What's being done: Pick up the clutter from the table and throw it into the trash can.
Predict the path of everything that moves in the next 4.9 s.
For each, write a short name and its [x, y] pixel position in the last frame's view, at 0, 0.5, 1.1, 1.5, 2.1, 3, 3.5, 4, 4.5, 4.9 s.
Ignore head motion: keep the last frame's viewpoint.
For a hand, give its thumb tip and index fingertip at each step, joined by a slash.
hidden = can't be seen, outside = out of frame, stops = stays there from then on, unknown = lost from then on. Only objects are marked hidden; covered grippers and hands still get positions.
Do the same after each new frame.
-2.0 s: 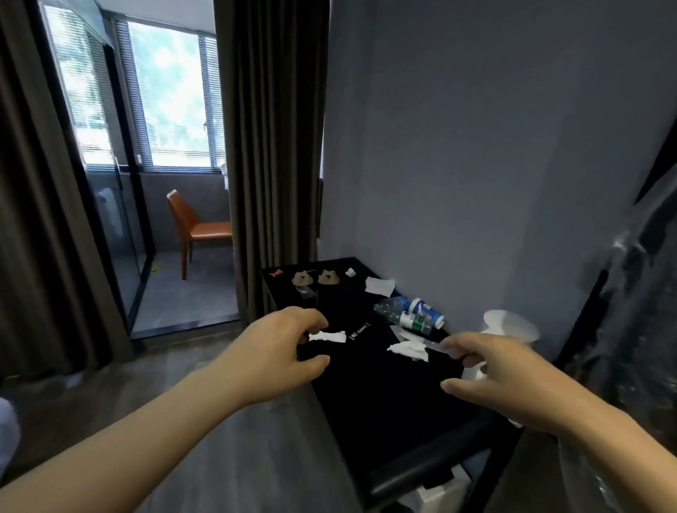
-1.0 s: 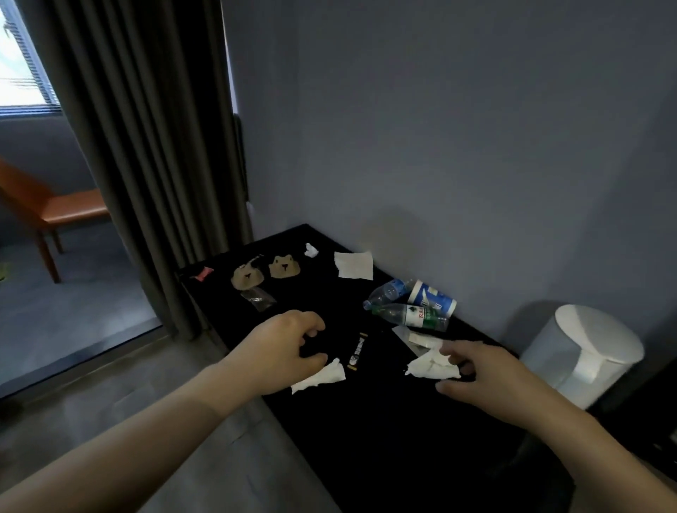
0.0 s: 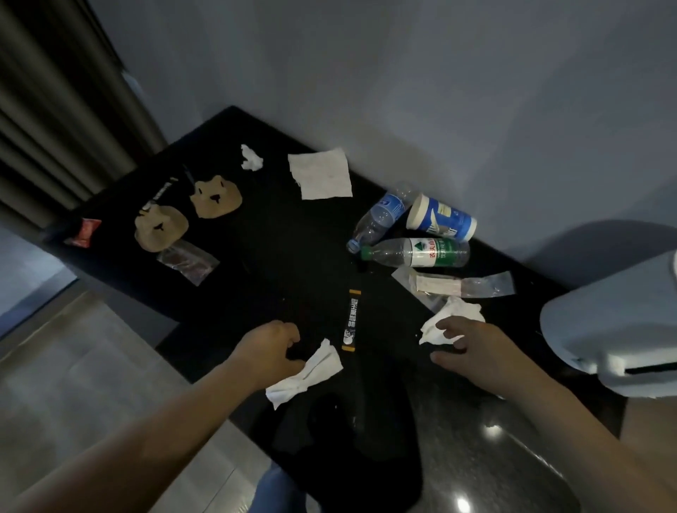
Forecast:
long crumpled white tissue: [308, 374] [320, 364] [343, 309] [356, 307] [361, 308] [359, 289] [372, 277] [349, 296] [321, 306] [291, 306]
black coffee stick sachet: [351, 319] [351, 319] [351, 319] [357, 348] [359, 347] [362, 299] [376, 281] [353, 302] [327, 310] [299, 307]
crumpled white tissue wad: [451, 319] [451, 319] [448, 324] [439, 330] [434, 331] [436, 324] [440, 334] [428, 352] [408, 346] [388, 330]
long clear and white wrappers: [450, 286] [450, 286] [450, 286] [440, 284] [431, 289] [433, 283] [434, 292] [423, 308] [398, 302] [375, 289]
left hand: [305, 360]/[300, 337] [312, 382]/[305, 359] [342, 323]/[333, 320] [372, 326]/[343, 309] [370, 322]/[346, 299] [366, 311]/[354, 292] [375, 293]/[372, 287] [354, 310]/[352, 308] [327, 322]/[326, 315] [302, 319]/[299, 311]
right hand: [429, 357]/[433, 324] [412, 356]/[420, 330] [439, 341]/[453, 309] [436, 330]/[456, 273] [432, 326]/[453, 303] [442, 305]/[450, 312] [440, 318]/[452, 327] [428, 344]/[438, 345] [404, 334]/[414, 332] [380, 321]/[390, 299]

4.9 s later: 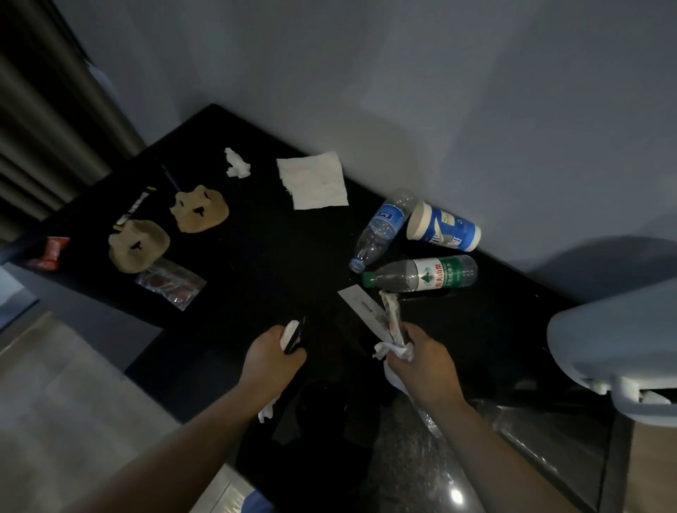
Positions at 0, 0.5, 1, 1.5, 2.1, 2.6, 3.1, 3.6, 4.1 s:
long crumpled white tissue: [289, 335] [193, 303] [166, 274] [167, 278] [151, 265] [195, 238] [300, 332] [405, 349] outside
black coffee stick sachet: [297, 335] hidden hidden hidden hidden [204, 238] [328, 252] [473, 265] outside
crumpled white tissue wad: [392, 354] [325, 347] [300, 333] [292, 330] [289, 325] [342, 321] [461, 333] [613, 442] hidden
long clear and white wrappers: [380, 314] [303, 307] [276, 297] [266, 295] [265, 290] [328, 278] [462, 284] outside hidden
clear wrapper with red print: [171, 283] [171, 283] [187, 281] [194, 285] [184, 267] [237, 246] [353, 273] [498, 296] outside
brown bear-shaped paper piece: [139, 245] [139, 245] [139, 245] [143, 254] [162, 253] [235, 259] [354, 282] [501, 313] hidden
left hand: [302, 350]/[298, 341] [213, 317]/[194, 305] [196, 295]/[155, 257] [188, 296]/[157, 266] [169, 276]/[152, 265] [232, 252]/[207, 259] [352, 274]/[334, 282] [499, 298]/[480, 292] outside
right hand: [387, 351]/[396, 324] [318, 343]/[321, 312] [294, 330]/[295, 308] [285, 328]/[287, 302] [282, 324]/[286, 295] [338, 320]/[344, 290] [451, 327]/[469, 297] [602, 438]/[648, 422] unknown

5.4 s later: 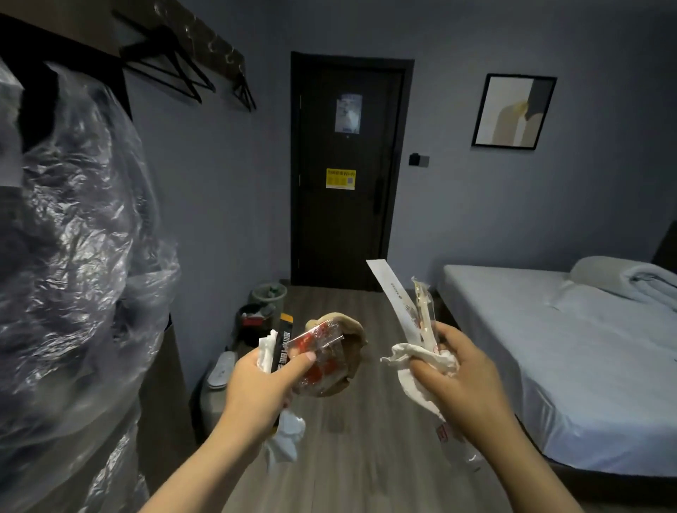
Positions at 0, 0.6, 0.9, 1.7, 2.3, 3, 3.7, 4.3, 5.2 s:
long crumpled white tissue: [286, 436] [306, 301] [298, 279] [268, 243] [262, 238] [248, 239] [251, 268] [252, 289] [253, 296]
black coffee stick sachet: [282, 341] [296, 271] [288, 259] [262, 236] [253, 234] [244, 241] [249, 281] [253, 295] hidden
crumpled white tissue wad: [420, 362] [368, 274] [348, 259] [307, 234] [295, 227] [279, 241] [279, 274] [278, 290] [270, 293]
long clear and white wrappers: [409, 312] [362, 238] [340, 227] [297, 210] [288, 204] [268, 217] [269, 253] [269, 271] [261, 273]
clear wrapper with red print: [318, 354] [313, 279] [302, 262] [272, 237] [261, 237] [251, 242] [254, 281] [257, 296] hidden
brown bear-shaped paper piece: [333, 354] [321, 280] [309, 265] [277, 239] [265, 238] [252, 244] [252, 282] [255, 297] [255, 299]
left hand: [311, 352]/[305, 352] [310, 280]/[307, 281] [299, 264]/[296, 265] [270, 239]/[268, 240] [259, 236]/[257, 239] [249, 243]/[248, 242] [253, 282]/[252, 283] [256, 294]/[252, 297] [253, 303]/[248, 305]
right hand: [410, 361]/[416, 324] [367, 275]/[367, 260] [346, 259]/[347, 249] [304, 232]/[308, 228] [293, 225]/[295, 223] [276, 240]/[278, 240] [276, 274]/[278, 274] [276, 290]/[277, 290] [268, 292]/[270, 293]

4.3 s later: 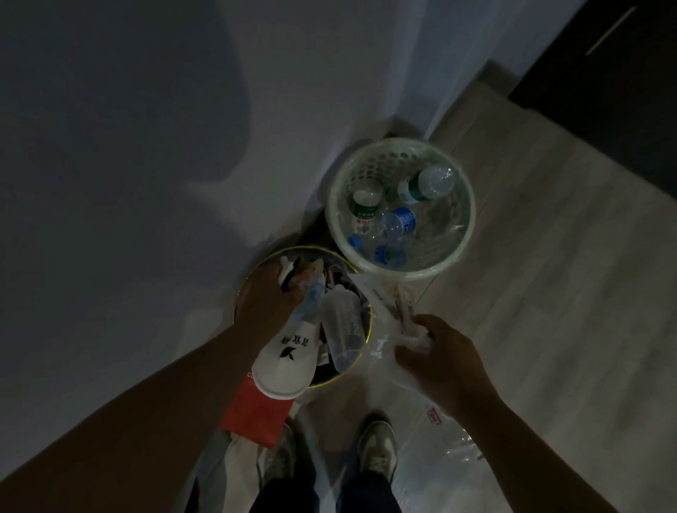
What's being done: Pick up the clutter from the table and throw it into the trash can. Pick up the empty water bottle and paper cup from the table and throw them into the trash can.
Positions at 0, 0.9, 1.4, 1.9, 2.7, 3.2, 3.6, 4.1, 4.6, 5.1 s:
long crumpled white tissue: [286, 271] [277, 313] [247, 350] [247, 350] [247, 350] [247, 350] [247, 350] hidden hidden hidden
crumpled white tissue wad: [405, 344] [356, 341] [278, 330] [286, 325] [292, 316] [292, 316] [292, 316] hidden hidden hidden
long clear and white wrappers: [389, 306] [320, 308] [217, 307] [237, 312] [236, 337] [236, 337] [236, 337] hidden hidden hidden
left hand: [304, 278]/[290, 272] [275, 326]/[260, 309] [221, 371]/[221, 359] [220, 360]/[220, 347] [227, 361]/[227, 350] [216, 355]/[216, 340] unknown
right hand: [394, 344]/[404, 319] [351, 338]/[367, 314] [277, 328]/[287, 306] [287, 323]/[298, 315] [283, 351]/[293, 321] [292, 347]/[305, 306] outside unknown

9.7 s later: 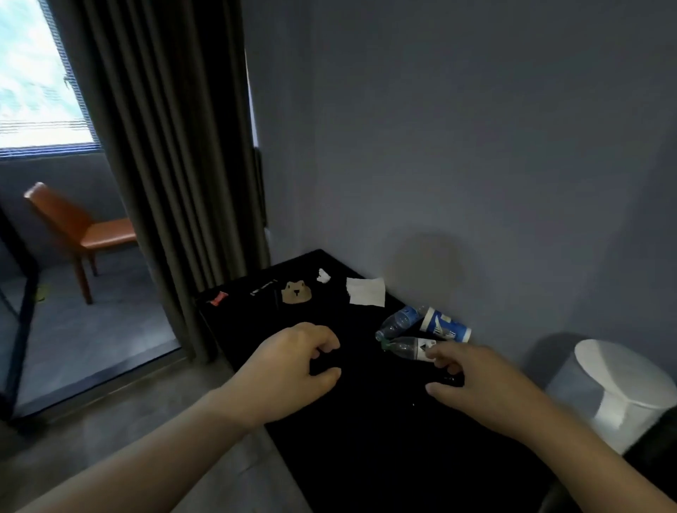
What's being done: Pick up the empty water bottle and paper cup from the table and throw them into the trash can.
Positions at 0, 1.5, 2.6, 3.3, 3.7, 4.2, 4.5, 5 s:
green-label water bottle: [415, 348] [430, 345] [422, 334] [424, 180] [517, 124] hidden hidden hidden
blue and white paper cup: [446, 327] [444, 322] [469, 317] [505, 177] outside hidden hidden hidden
left hand: [343, 370]/[347, 345] [412, 337]/[413, 330] [407, 334]/[408, 319] [394, 201]/[391, 191] [432, 163]/[457, 158] unknown
right hand: [423, 387]/[418, 356] [452, 328]/[456, 321] [458, 315]/[483, 315] [467, 189]/[502, 180] outside unknown

